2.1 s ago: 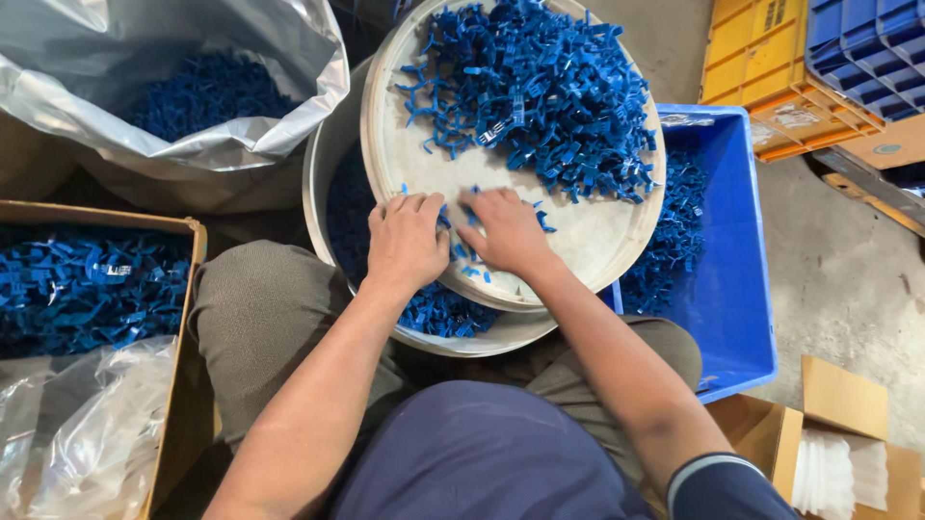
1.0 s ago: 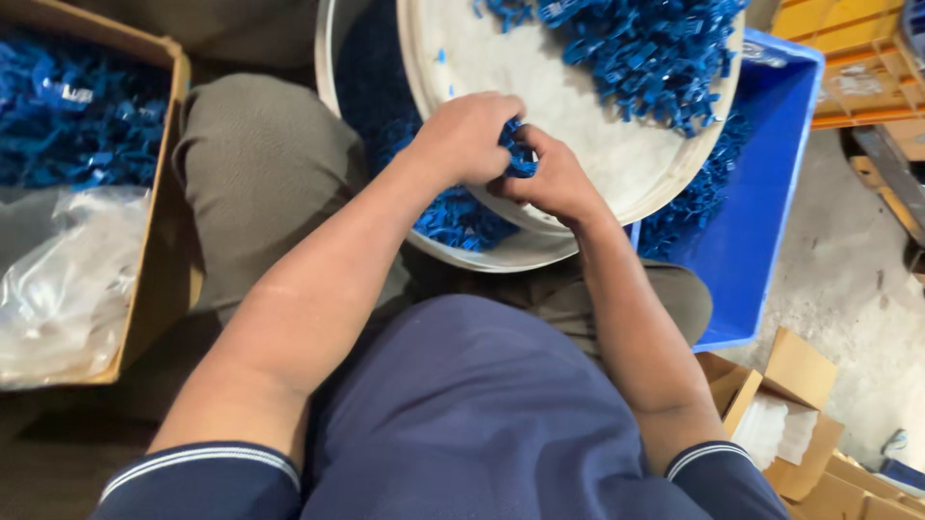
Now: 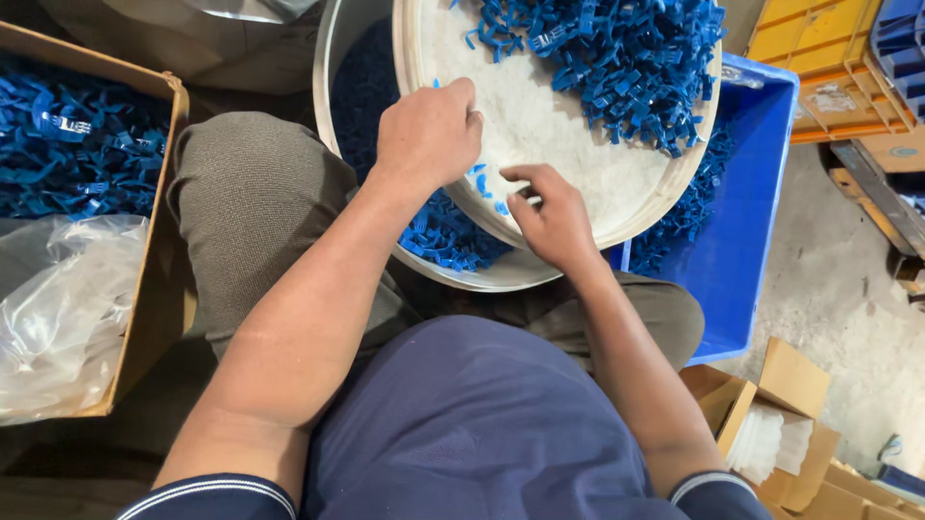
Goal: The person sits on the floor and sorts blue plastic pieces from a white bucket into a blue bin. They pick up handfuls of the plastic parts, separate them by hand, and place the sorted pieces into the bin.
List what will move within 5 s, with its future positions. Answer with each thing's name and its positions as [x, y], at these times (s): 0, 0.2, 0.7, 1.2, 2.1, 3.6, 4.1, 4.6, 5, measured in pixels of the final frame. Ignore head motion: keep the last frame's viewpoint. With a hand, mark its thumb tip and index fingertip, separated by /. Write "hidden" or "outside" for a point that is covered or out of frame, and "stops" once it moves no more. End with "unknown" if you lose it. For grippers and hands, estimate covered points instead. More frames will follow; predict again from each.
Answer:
handful of blue plastic clips: hidden hidden hidden hidden hidden [469, 171] [561, 131] [574, 135] [574, 144]
left hand: [474, 114]/[464, 110] [470, 120]/[459, 113] [440, 64]/[424, 51] [444, 42]/[430, 33] [437, 32]/[421, 16] [392, 220]/[384, 192] [580, 95]/[563, 74] [566, 135]/[572, 124] [571, 140]/[562, 148]
right hand: [509, 200]/[503, 176] [507, 180]/[493, 156] [510, 207]/[502, 204] [492, 192]/[478, 133] [476, 43]/[471, 29] [454, 235]/[449, 197] [582, 150]/[585, 130] [591, 150]/[607, 130] [575, 154]/[575, 132]

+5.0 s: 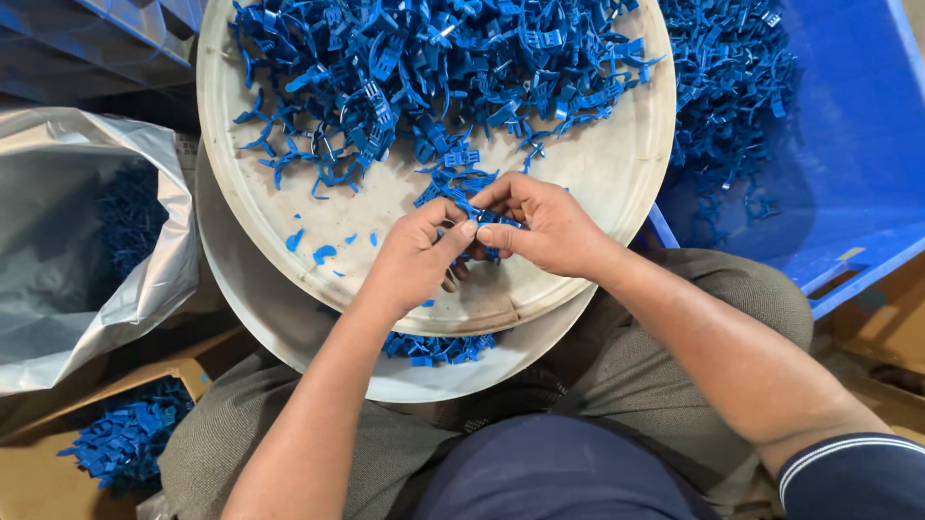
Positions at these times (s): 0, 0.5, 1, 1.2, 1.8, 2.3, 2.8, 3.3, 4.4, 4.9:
left hand: [470, 227]/[473, 234] [463, 222]/[480, 227] [458, 224]/[455, 211] [469, 225]/[462, 214] [450, 194]/[480, 225] [472, 228]/[473, 229] [463, 221]/[472, 220] [470, 228]/[471, 211] [466, 228]/[480, 213] [475, 266]/[471, 270]
right hand: [484, 235]/[477, 207] [495, 247]/[485, 199] [489, 250]/[480, 210] [490, 246]/[482, 208] [499, 217]/[501, 184] [503, 204]/[499, 155] [486, 223]/[483, 190] [492, 228]/[486, 210] [501, 217]/[489, 213] [495, 223]/[473, 209]

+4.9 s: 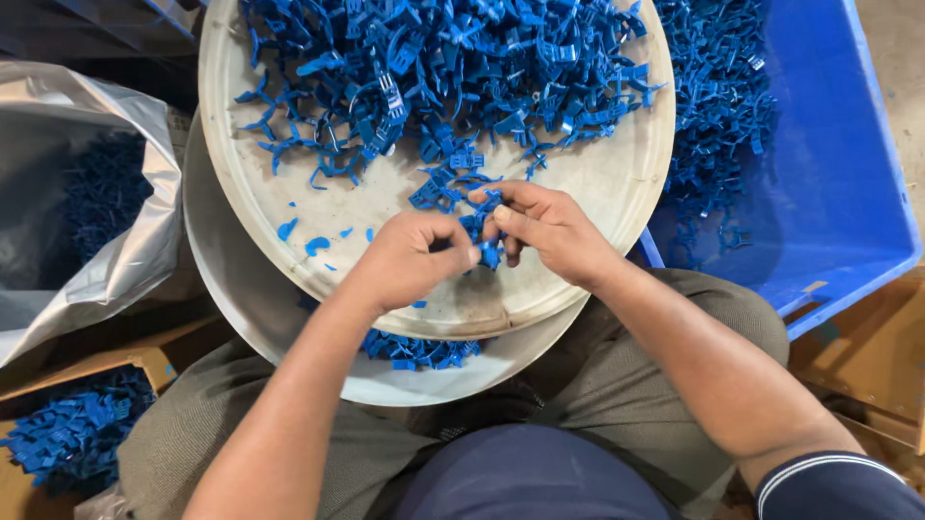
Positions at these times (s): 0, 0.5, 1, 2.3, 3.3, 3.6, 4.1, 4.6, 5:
handful of blue plastic clips: [484, 231] [476, 228] [466, 231] [465, 237] [446, 238] [468, 229] [478, 242] stops
left hand: [474, 257]/[469, 262] [491, 237]/[479, 193] [442, 196]/[424, 224] [457, 278]/[447, 232] [397, 215]/[404, 230] [460, 212]/[465, 233] [454, 230]/[452, 245] [441, 208]/[442, 202] [454, 208]/[444, 212]
right hand: [499, 215]/[476, 199] [484, 235]/[468, 205] [525, 244]/[515, 229] [502, 209]/[501, 200] [457, 193]/[463, 184] [484, 222]/[499, 214] [506, 250]/[537, 242] [558, 213]/[556, 203] [560, 240]/[561, 225]

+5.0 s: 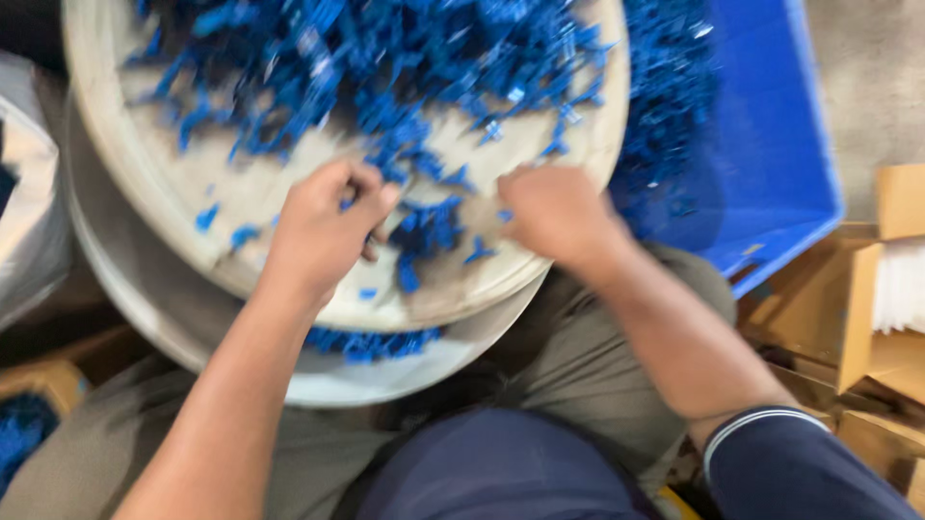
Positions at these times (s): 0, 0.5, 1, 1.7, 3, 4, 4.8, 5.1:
handful of blue plastic clips: [426, 234] [426, 234] [426, 234] [433, 226] [339, 252] [413, 227] stops
small bunch of blue plastic pieces: hidden hidden hidden hidden hidden hidden [320, 237] [345, 257]
left hand: [391, 197]/[380, 203] [374, 185]/[397, 207] [400, 213]/[401, 217] [403, 262]/[393, 254] [308, 231]/[307, 231] outside [325, 182]/[331, 193] [360, 197]/[369, 210]
right hand: [509, 222]/[508, 206] [453, 184]/[454, 152] [505, 185]/[528, 184] [427, 255]/[426, 227] [342, 256]/[314, 229] [466, 166]/[470, 148] [477, 237]/[470, 230] [483, 233]/[479, 221]

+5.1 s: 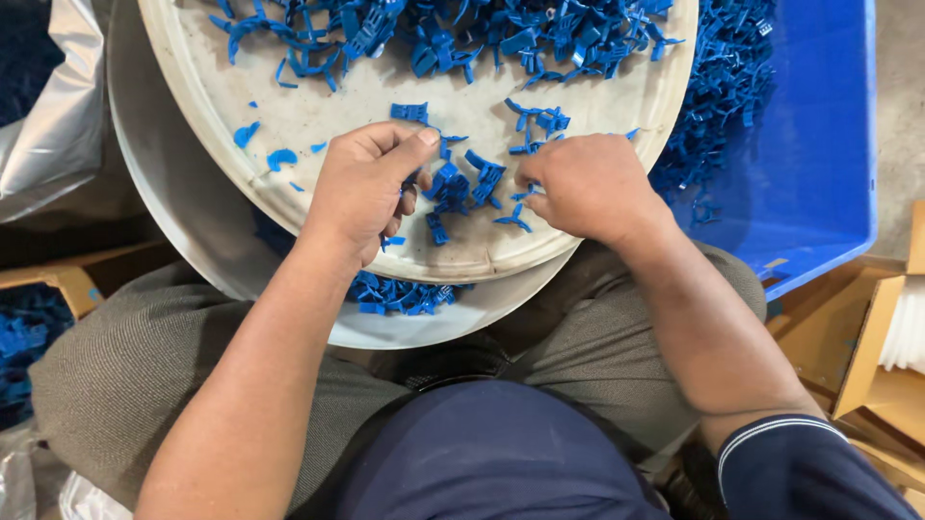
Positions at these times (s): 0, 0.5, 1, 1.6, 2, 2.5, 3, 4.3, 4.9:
handful of blue plastic clips: [460, 188] [477, 190] [466, 195] [466, 195] [466, 195] [466, 195] [463, 203] [487, 202] [453, 192]
small bunch of blue plastic pieces: [402, 195] [442, 201] [389, 177] [375, 171] [371, 180] [406, 187] [357, 168] [408, 177] [338, 138]
left hand: [429, 135]/[433, 152] [450, 125]/[471, 173] [400, 132]/[400, 132] [391, 135]/[389, 132] [396, 140]/[392, 137] [409, 127]/[425, 149] [366, 118]/[366, 124] [409, 125]/[425, 154] [354, 100]/[359, 109]
right hand: [535, 201]/[532, 189] [514, 196]/[509, 161] [561, 128]/[565, 107] [584, 102]/[600, 96] [553, 137]/[571, 133] [511, 129]/[515, 106] [498, 187]/[501, 169] [493, 150]/[490, 126] [445, 228]/[436, 173]

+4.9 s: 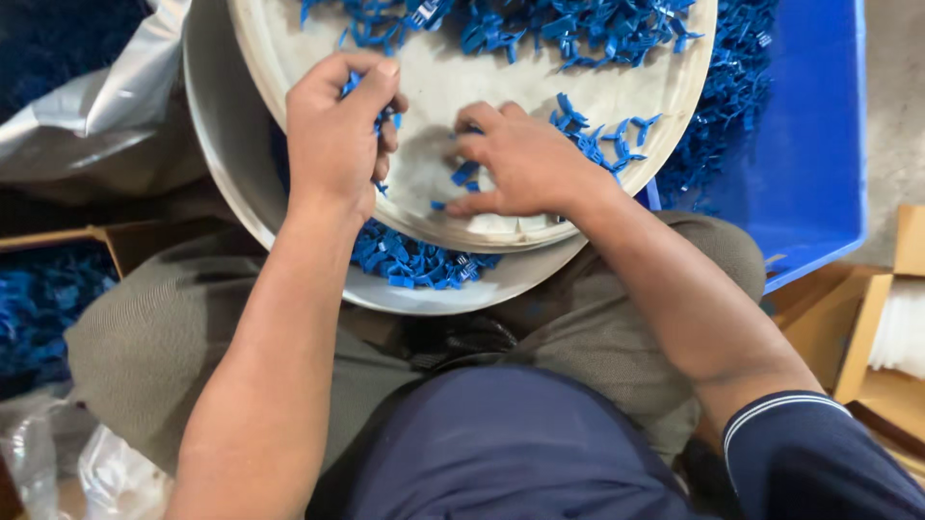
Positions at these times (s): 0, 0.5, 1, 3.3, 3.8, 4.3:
handful of blue plastic clips: [468, 173] [512, 197] [535, 167] [479, 199] [463, 250] hidden
small bunch of blue plastic pieces: [370, 104] [373, 138] hidden hidden hidden hidden
left hand: [390, 67]/[393, 78] [376, 54]/[373, 76] unknown
right hand: [460, 207]/[454, 154] [494, 214]/[479, 201] [516, 185]/[521, 161] [466, 229]/[460, 192] [460, 291]/[445, 261] [483, 248]/[475, 221]

